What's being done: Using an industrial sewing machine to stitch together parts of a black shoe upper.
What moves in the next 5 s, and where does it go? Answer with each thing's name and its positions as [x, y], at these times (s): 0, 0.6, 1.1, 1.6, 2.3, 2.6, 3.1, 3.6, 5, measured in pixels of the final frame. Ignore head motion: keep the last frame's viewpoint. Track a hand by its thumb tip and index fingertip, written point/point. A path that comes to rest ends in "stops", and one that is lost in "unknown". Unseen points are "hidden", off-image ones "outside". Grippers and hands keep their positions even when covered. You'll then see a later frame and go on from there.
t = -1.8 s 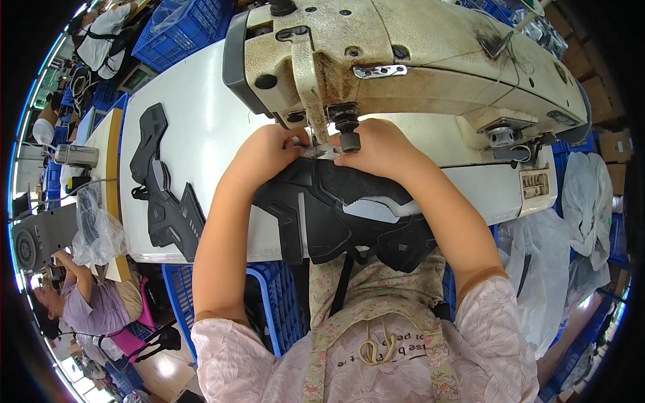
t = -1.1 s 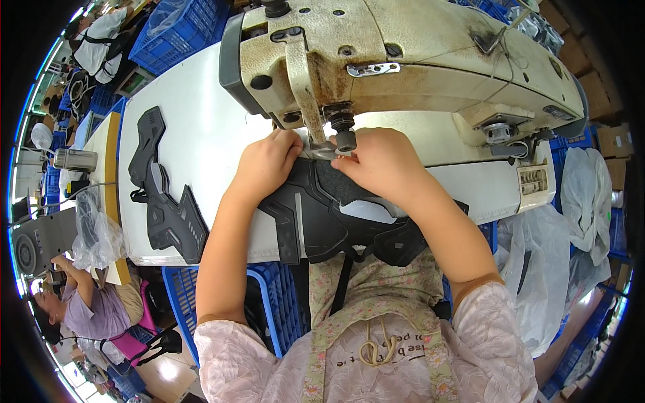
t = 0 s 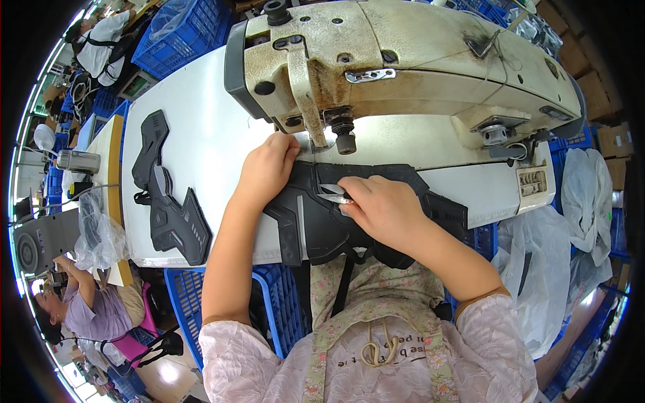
black shoe upper: [340, 215] [341, 214] [346, 209] [350, 208] [350, 207] [349, 207] [348, 207] [348, 207] [345, 188]
orange-handled thread snips: [338, 195] [339, 195] [363, 182] [443, 154] [443, 162] [429, 170] [421, 184] [420, 188] [418, 169]
left hand: [294, 149]/[290, 146] [202, 246]/[196, 258] [326, 221]/[317, 180] [331, 218]/[323, 175] unknown
right hand: [346, 209]/[350, 191] [349, 208]/[352, 188] [366, 195]/[362, 169] [443, 169]/[446, 152] [445, 156]/[442, 142] [367, 193]/[354, 175] [360, 197]/[347, 180] [358, 200]/[347, 184] [358, 178]/[345, 162]

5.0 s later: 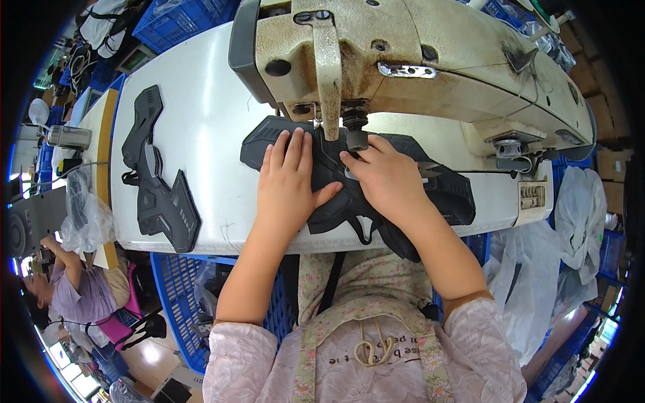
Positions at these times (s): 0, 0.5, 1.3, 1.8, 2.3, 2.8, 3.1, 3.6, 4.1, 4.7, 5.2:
left hand: [335, 184]/[307, 135] [335, 185]/[311, 138] [334, 186]/[303, 137] [336, 182]/[300, 134] [340, 182]/[301, 136] [340, 178]/[303, 134] [340, 179]/[301, 135] [341, 179]/[305, 136] [337, 179]/[303, 133] [334, 177]/[301, 130] [332, 166]/[300, 120]

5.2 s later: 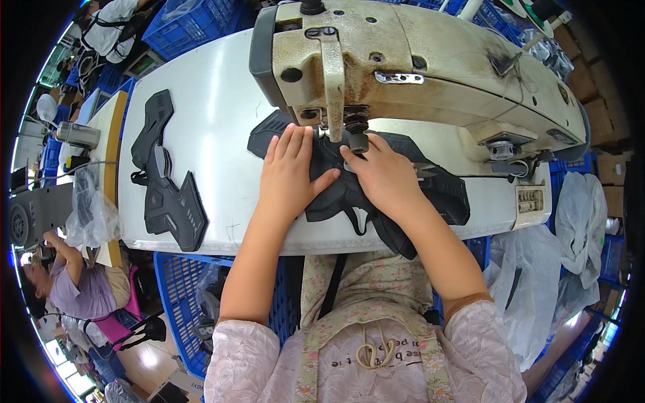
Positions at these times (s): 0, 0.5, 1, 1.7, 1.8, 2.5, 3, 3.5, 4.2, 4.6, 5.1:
black shoe upper: [342, 176] [339, 167] [338, 174] [331, 182] [330, 182] [332, 179] [332, 173] [329, 169] [314, 182] [310, 178] [308, 175]
orange-handled thread snips: [420, 170] [420, 162] [422, 165] [420, 176] [420, 176] [424, 179] [421, 169] [421, 167] [427, 185] [423, 186] [422, 188]
left hand: [335, 171]/[305, 128] [334, 159]/[307, 126] [319, 159]/[303, 128] [311, 162]/[306, 129] [311, 161]/[305, 129] [324, 181]/[311, 142] [318, 163]/[308, 127] [318, 157]/[309, 129] [293, 170]/[311, 145] [287, 162]/[310, 143] [287, 161]/[312, 141]
right hand: [359, 169]/[350, 153] [359, 155]/[340, 136] [358, 166]/[351, 155] [348, 174]/[342, 156] [349, 173]/[343, 156] [360, 181]/[348, 159] [358, 167]/[343, 148] [360, 162]/[343, 146] [366, 190]/[346, 170] [359, 186]/[341, 166] [358, 187]/[341, 167]

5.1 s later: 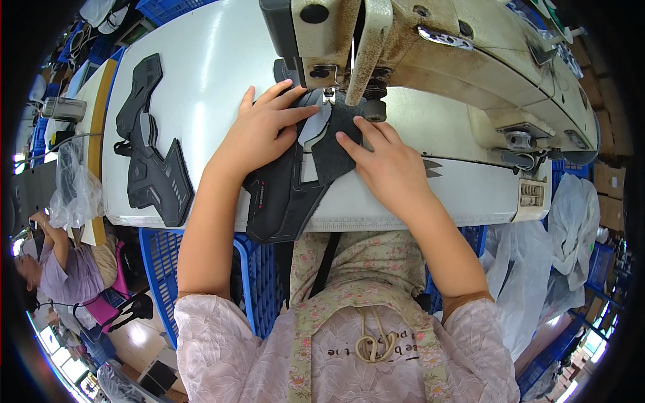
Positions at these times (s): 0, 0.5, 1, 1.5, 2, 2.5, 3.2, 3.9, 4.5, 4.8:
black shoe upper: [306, 144] [306, 143] [301, 135] [305, 135] [318, 132] [327, 125] [328, 119] [326, 127] stops
orange-handled thread snips: [429, 168] [422, 174] [415, 170] [421, 163] [426, 152] [429, 138] [431, 125] [430, 135] [423, 144] [420, 141]
left hand: [284, 128]/[313, 108] [285, 129]/[311, 112] [285, 121]/[307, 107] [288, 127]/[314, 113] [292, 136]/[314, 117] [298, 138]/[318, 117] [308, 128]/[324, 109] [303, 116]/[317, 103] [314, 127]/[318, 102] unknown
right hand: [360, 161]/[343, 138] [356, 170]/[338, 149] [348, 162]/[332, 142] [353, 152]/[339, 133] [357, 140]/[346, 129] [365, 123]/[358, 122] [371, 109]/[360, 107] [364, 121]/[347, 109] [358, 134]/[349, 129] [352, 135]/[346, 130]

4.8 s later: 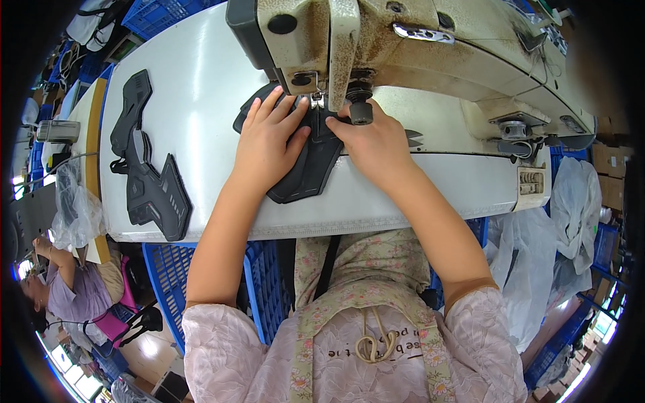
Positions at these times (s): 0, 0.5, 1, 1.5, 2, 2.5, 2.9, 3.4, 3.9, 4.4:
black shoe upper: [314, 133] [313, 128] [312, 119] [311, 113] [301, 96] [301, 84] [309, 86] [329, 111] [313, 118] [308, 115]
orange-handled thread snips: [413, 138] [415, 134] [418, 126] [418, 123] [421, 117] [425, 121] [436, 100] [437, 121] [433, 119] [429, 124]
right hand: [344, 137]/[337, 132] [350, 129]/[332, 116] [349, 116]/[345, 107] [357, 113]/[357, 106] [355, 112]/[362, 111] [371, 108]/[346, 92] [371, 99]/[375, 91] [353, 133]/[356, 110] [368, 113]/[361, 105] [372, 114]/[359, 102]

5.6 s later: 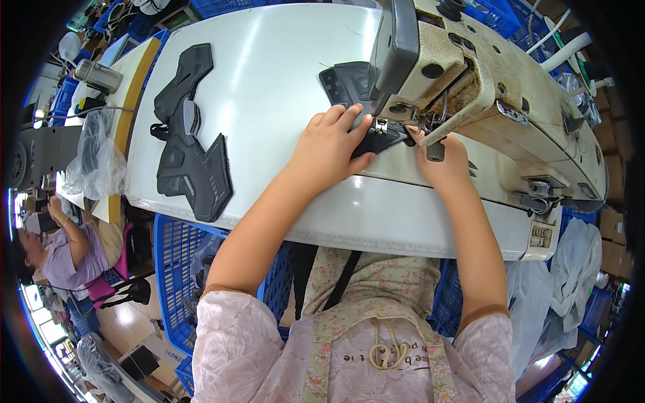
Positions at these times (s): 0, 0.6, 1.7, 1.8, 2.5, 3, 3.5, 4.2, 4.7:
black shoe upper: [370, 109] [390, 139] [415, 146] [414, 147] [433, 145] [438, 144] [443, 149] stops
orange-handled thread snips: [472, 169] [476, 164] [463, 191] [460, 190] [453, 174] [450, 170] stops
left hand: [368, 155]/[366, 119] [346, 145]/[366, 119] [339, 145]/[364, 136] [339, 145]/[366, 136] [342, 126]/[367, 123] [341, 120]/[368, 116] [338, 121]/[369, 114] [333, 120]/[355, 118] [333, 119]/[354, 118]
right hand: [422, 150]/[423, 145] [409, 160]/[415, 148] [404, 177]/[403, 163] [402, 176]/[398, 160] [395, 164]/[396, 162] [393, 161]/[394, 161] [387, 156]/[392, 157] [381, 144]/[397, 149] [381, 142]/[398, 148]

